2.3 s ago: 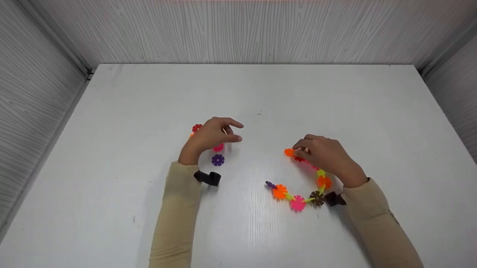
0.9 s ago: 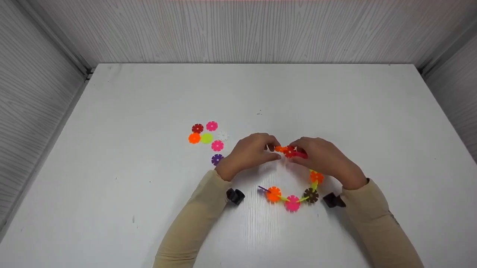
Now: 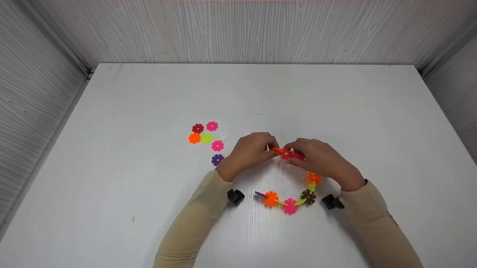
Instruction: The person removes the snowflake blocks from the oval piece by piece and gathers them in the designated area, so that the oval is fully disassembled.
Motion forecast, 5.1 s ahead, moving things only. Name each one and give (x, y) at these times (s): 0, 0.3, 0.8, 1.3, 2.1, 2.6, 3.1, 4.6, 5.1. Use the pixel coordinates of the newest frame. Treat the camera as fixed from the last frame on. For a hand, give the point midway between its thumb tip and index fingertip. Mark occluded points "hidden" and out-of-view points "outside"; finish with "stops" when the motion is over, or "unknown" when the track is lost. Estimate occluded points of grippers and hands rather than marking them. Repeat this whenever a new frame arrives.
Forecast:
orange snowflake block: (277, 150) (278, 149) (278, 147) (254, 133) (206, 135) (197, 149) (200, 151) stops
left hand: (275, 148) (275, 148) (275, 145) (254, 131) (203, 130) (194, 142) (199, 136) (275, 149) (282, 157)

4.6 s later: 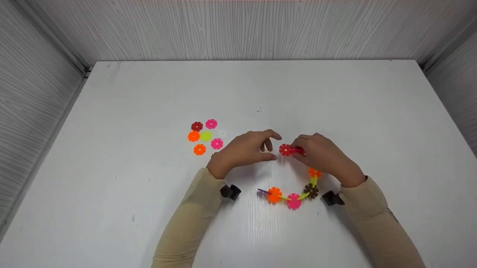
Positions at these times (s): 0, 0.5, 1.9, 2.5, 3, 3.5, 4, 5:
red snowflake block: (285, 150) (283, 152) (277, 149) (256, 137) (216, 123) (185, 121) (180, 126) (181, 127)
left hand: (275, 146) (282, 154) (279, 149) (258, 137) (219, 122) (189, 118) (182, 123) (181, 122)

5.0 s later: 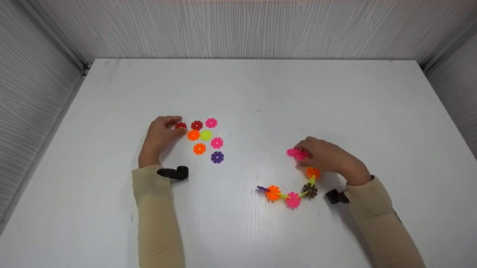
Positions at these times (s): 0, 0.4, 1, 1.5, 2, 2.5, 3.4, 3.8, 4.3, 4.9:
chain of colorful snowflake blocks: (309, 191) (309, 189) (307, 186) (305, 184) (303, 186) (302, 187) (306, 177) stops
pink snowflake block: (292, 152) (291, 151) (286, 149) (283, 147) (279, 150) (278, 151) (273, 147) (273, 146) (269, 142) (250, 133)
pink snowflake block: (300, 155) (300, 153) (296, 151) (293, 148) (288, 151) (287, 152) (282, 148) (282, 146) stops
left hand: (181, 121) (190, 115) (254, 126) (274, 146) (279, 149) (278, 148) (272, 145) (271, 143) (269, 140) (251, 130)
right hand: (294, 156) (293, 155) (287, 151) (286, 148) (282, 151) (281, 152) (287, 152) stops

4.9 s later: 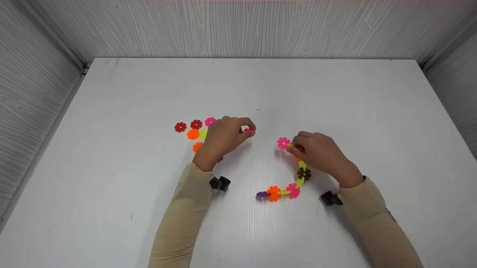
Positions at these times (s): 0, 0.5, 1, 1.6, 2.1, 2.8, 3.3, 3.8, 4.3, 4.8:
pink snowflake block: (250, 132) (226, 114) (211, 113) (180, 113) (175, 121) (178, 139) stops
left hand: (251, 129) (225, 111) (207, 108) (178, 108) (172, 116) (175, 132) (177, 134) (196, 119) (251, 123) (267, 135)

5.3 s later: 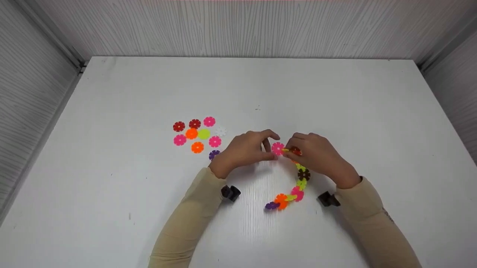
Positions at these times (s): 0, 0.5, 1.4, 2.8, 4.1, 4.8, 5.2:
pink snowflake block: (278, 148) (276, 149) (273, 151) (194, 117) (176, 129) (167, 129) (168, 131)
left hand: (274, 146) (277, 149) (274, 149) (197, 115) (176, 127) (167, 126) (168, 128)

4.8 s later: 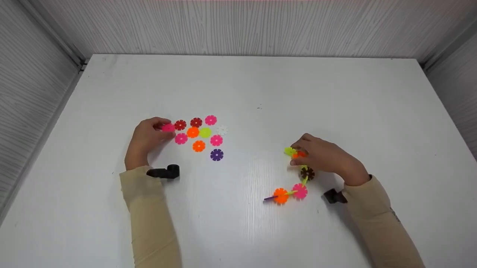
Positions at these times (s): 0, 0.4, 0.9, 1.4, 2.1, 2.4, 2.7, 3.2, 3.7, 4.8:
chain of colorful snowflake blocks: (307, 173) (307, 174) (313, 173) (311, 171) (309, 170) (307, 169) (306, 169) (302, 171) (298, 169) (297, 168)
left hand: (168, 125) (169, 127) (185, 111) (223, 115) (268, 140) (274, 148) (276, 150) (274, 150) (270, 147) (268, 145)
right hand: (289, 154) (292, 155) (294, 154) (290, 150) (286, 147) (284, 148) (283, 148) (280, 150) (282, 151) (284, 155)

